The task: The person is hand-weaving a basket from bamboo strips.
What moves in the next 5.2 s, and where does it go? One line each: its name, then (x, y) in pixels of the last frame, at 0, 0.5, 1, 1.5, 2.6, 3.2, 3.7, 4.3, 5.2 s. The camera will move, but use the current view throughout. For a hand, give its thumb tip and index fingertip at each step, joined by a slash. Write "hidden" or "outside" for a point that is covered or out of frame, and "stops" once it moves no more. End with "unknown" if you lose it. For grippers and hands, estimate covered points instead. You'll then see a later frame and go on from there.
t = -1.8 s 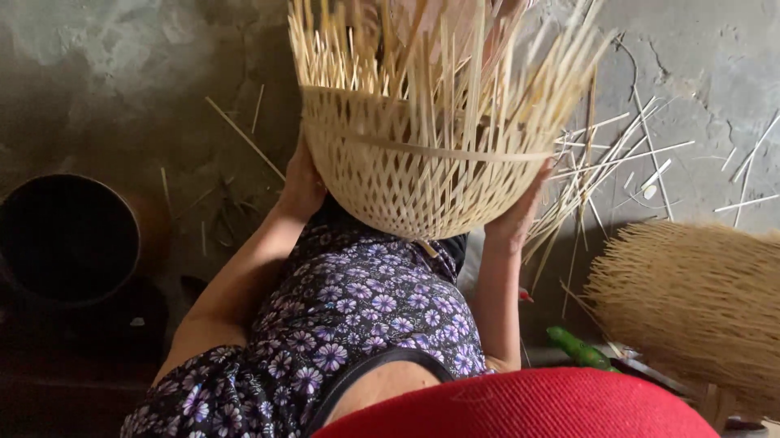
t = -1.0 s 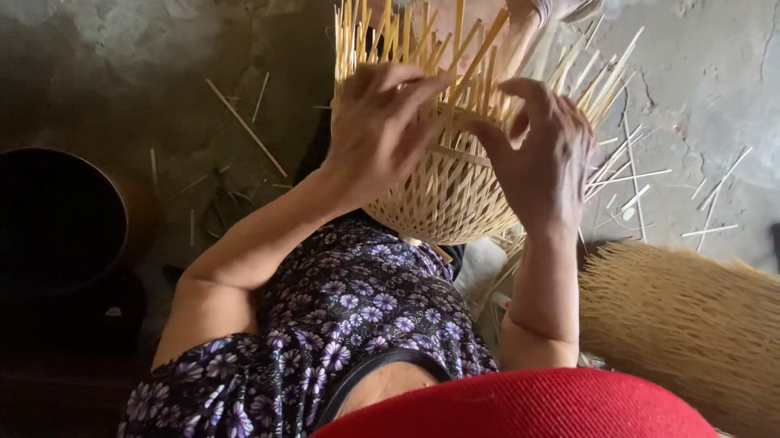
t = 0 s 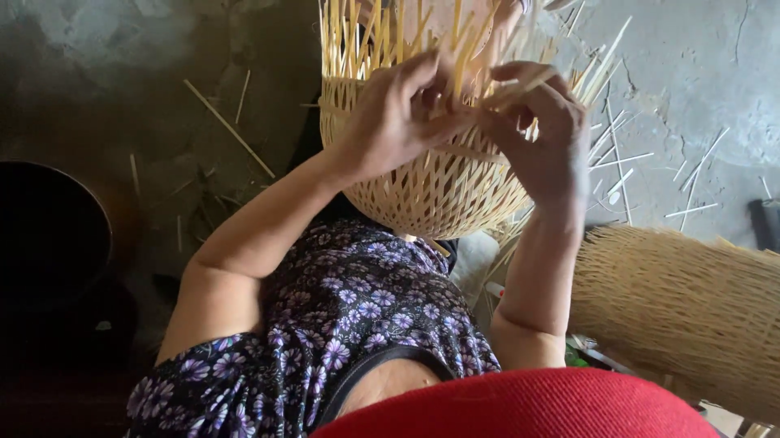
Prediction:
partly woven bamboo basket: (441, 129) (444, 130) (445, 129) (454, 133) (463, 129) (465, 129) (462, 126) (449, 126) (454, 128)
left hand: (468, 112)/(450, 70) (464, 112)/(464, 88) (481, 111)/(477, 67) (477, 125)/(488, 117) (505, 123)/(514, 89) (521, 119)/(529, 126) (515, 120)/(529, 88) (359, 13)/outside (321, 93)/(358, 92)
right hand: (473, 112)/(486, 102) (486, 116)/(490, 112) (494, 124)/(505, 116) (498, 103)/(507, 99) (521, 117)/(532, 101) (515, 115)/(534, 86) (547, 139)/(557, 137) (567, 164)/(556, 154) (553, 168)/(538, 143)

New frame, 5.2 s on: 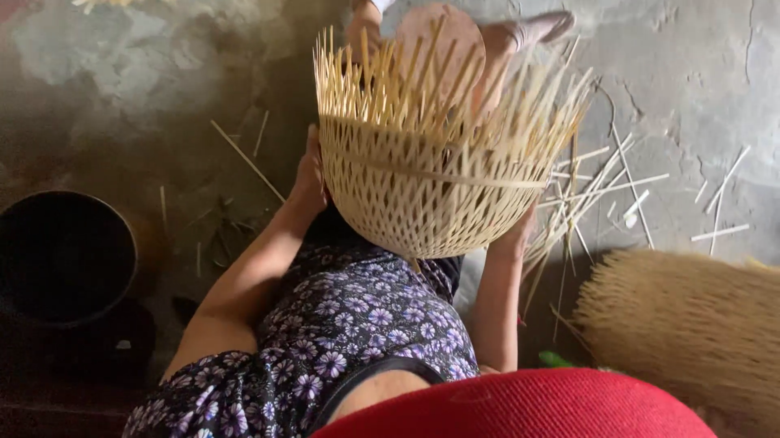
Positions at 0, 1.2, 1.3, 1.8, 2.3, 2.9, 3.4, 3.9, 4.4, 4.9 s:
partly woven bamboo basket: (439, 152) (435, 171) stops
left hand: (310, 128)/(347, 125) (443, 155)/(447, 118) (439, 150)/(440, 116) (434, 243)/(431, 180) (430, 245)/(433, 188) (431, 241)/(436, 185) (436, 254)/(437, 189) (431, 259)/(438, 195) (433, 254)/(437, 192) (431, 255)/(443, 199)
right hand: (540, 185)/(526, 162) (456, 162)/(465, 143) (467, 161)/(470, 143) (487, 155)/(493, 147) (475, 152)/(491, 153) (482, 152)/(493, 164) (473, 160)/(489, 168) (481, 167)/(497, 174) (481, 166)/(492, 169) (479, 169)/(503, 163)

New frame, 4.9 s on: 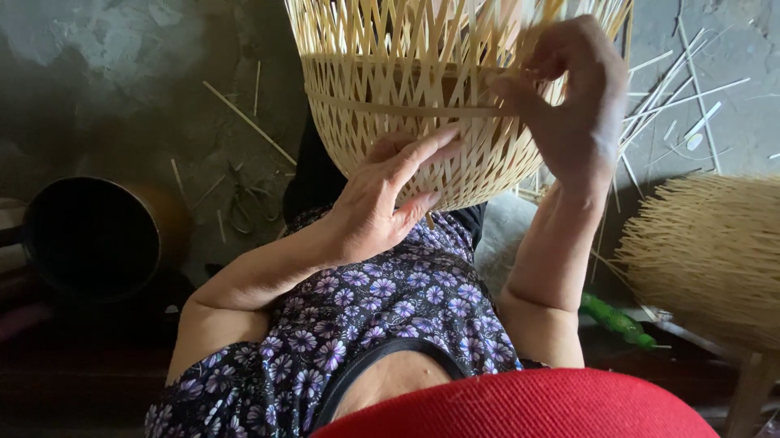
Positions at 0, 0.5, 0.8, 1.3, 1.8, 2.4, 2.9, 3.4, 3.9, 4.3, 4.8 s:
partly woven bamboo basket: (436, 95) (433, 97) (436, 96) (433, 93) (438, 98) (447, 96) (446, 98) (443, 103) (442, 107) (449, 102) (449, 106)
left hand: (437, 196)/(444, 129) (450, 85)/(447, 17) (469, 74)/(463, 66) (461, 81)/(460, 56) (477, 111)/(469, 93) (498, 88)/(491, 54) (498, 82)/(487, 16) (484, 88)/(491, 77) (451, 102)/(462, 79) (474, 91)/(492, 44) (486, 82)/(497, 69)
right hand: (493, 87)/(523, 75) (505, 90)/(516, 84) (497, 91)/(504, 81) (498, 78)/(504, 78) (496, 88)/(504, 81) (532, 74)/(543, 57) (523, 103)/(536, 93) (498, 74)/(518, 43) (476, 75)/(499, 69) (516, 84)/(529, 68) (525, 102)/(543, 93)

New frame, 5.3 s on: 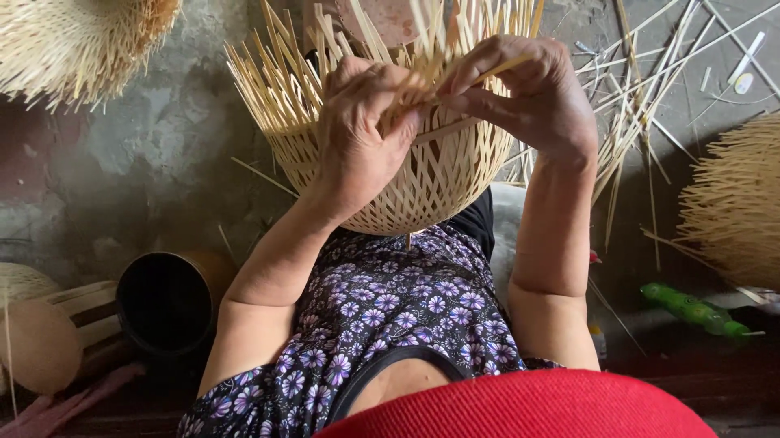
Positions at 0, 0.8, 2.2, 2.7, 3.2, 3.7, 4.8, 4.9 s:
partly woven bamboo basket: (390, 122) (394, 124) (401, 118) (420, 111) (404, 143) (427, 120) (373, 141) (376, 138)
left hand: (431, 102)/(418, 89) (427, 98)/(417, 78) (273, 154)/(313, 133) (285, 139)/(318, 110) (277, 147)/(307, 128) (331, 144)/(348, 130) (378, 115)/(322, 80) (390, 113)/(347, 79)
right hand: (458, 101)/(466, 91) (446, 88)/(457, 84) (516, 104)/(499, 81) (520, 91)/(500, 70) (609, 111)/(581, 88) (570, 85)/(556, 67) (417, 111)/(415, 87) (417, 107)/(418, 87)

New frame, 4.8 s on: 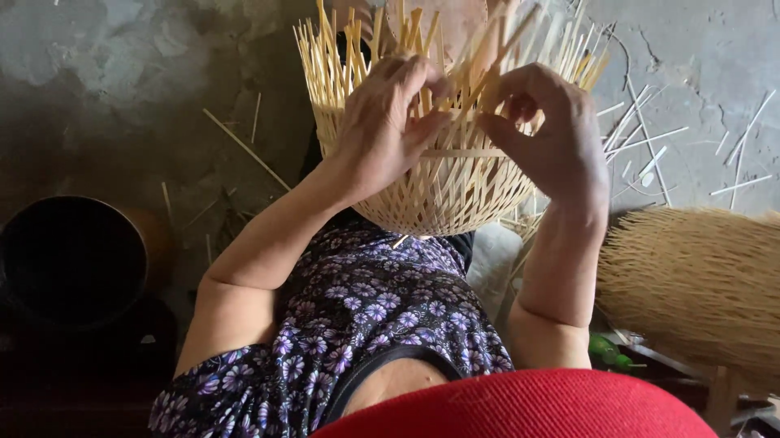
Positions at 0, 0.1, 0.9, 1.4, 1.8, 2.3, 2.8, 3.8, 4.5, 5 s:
partly woven bamboo basket: (439, 131) (440, 129) (444, 130) (446, 129) (448, 127) (445, 126) (449, 123) (447, 121) (451, 121) (455, 121)
left hand: (454, 109)/(434, 56) (461, 110)/(446, 64) (457, 131)/(449, 107) (451, 140)/(439, 135) (461, 116)/(443, 74) (470, 116)/(478, 99) (485, 112)/(479, 109) (469, 98)/(480, 72) (479, 84)/(494, 91) (480, 105)/(492, 55)
right hand: (483, 117)/(493, 95) (486, 113)/(497, 96) (473, 125)/(480, 68) (456, 114)/(464, 108) (474, 109)/(489, 109) (485, 105)/(490, 81) (497, 100)/(512, 81) (498, 113)/(506, 107) (513, 105)/(526, 93) (508, 117)/(524, 108)

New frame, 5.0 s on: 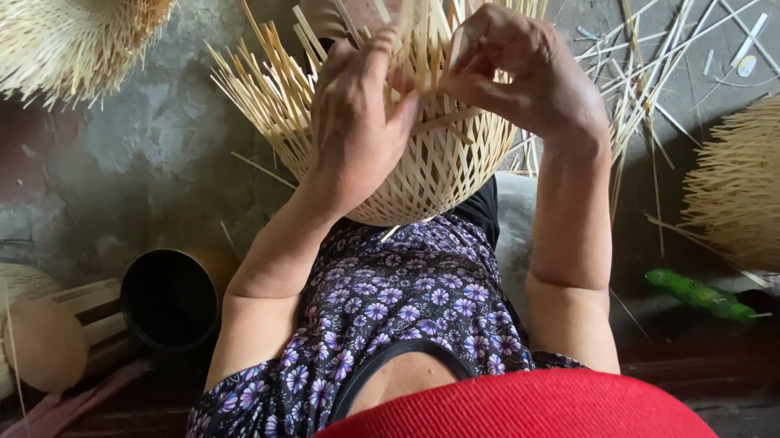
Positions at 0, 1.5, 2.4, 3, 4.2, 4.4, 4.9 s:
partly woven bamboo basket: (392, 112) (385, 111) (385, 112) (382, 112) (377, 111) (376, 111) (383, 113)
left hand: (419, 85)/(395, 34) (427, 113)/(419, 105) (422, 111)/(413, 103) (406, 109)/(402, 95) (429, 92)/(412, 67) (422, 78)/(412, 22) (231, 136)/(250, 122)
right hand: (446, 87)/(461, 71) (434, 82)/(438, 81) (427, 94)/(439, 88) (426, 100)/(436, 90) (436, 78)/(435, 55) (485, 55)/(497, 29) (520, 76)/(491, 61)

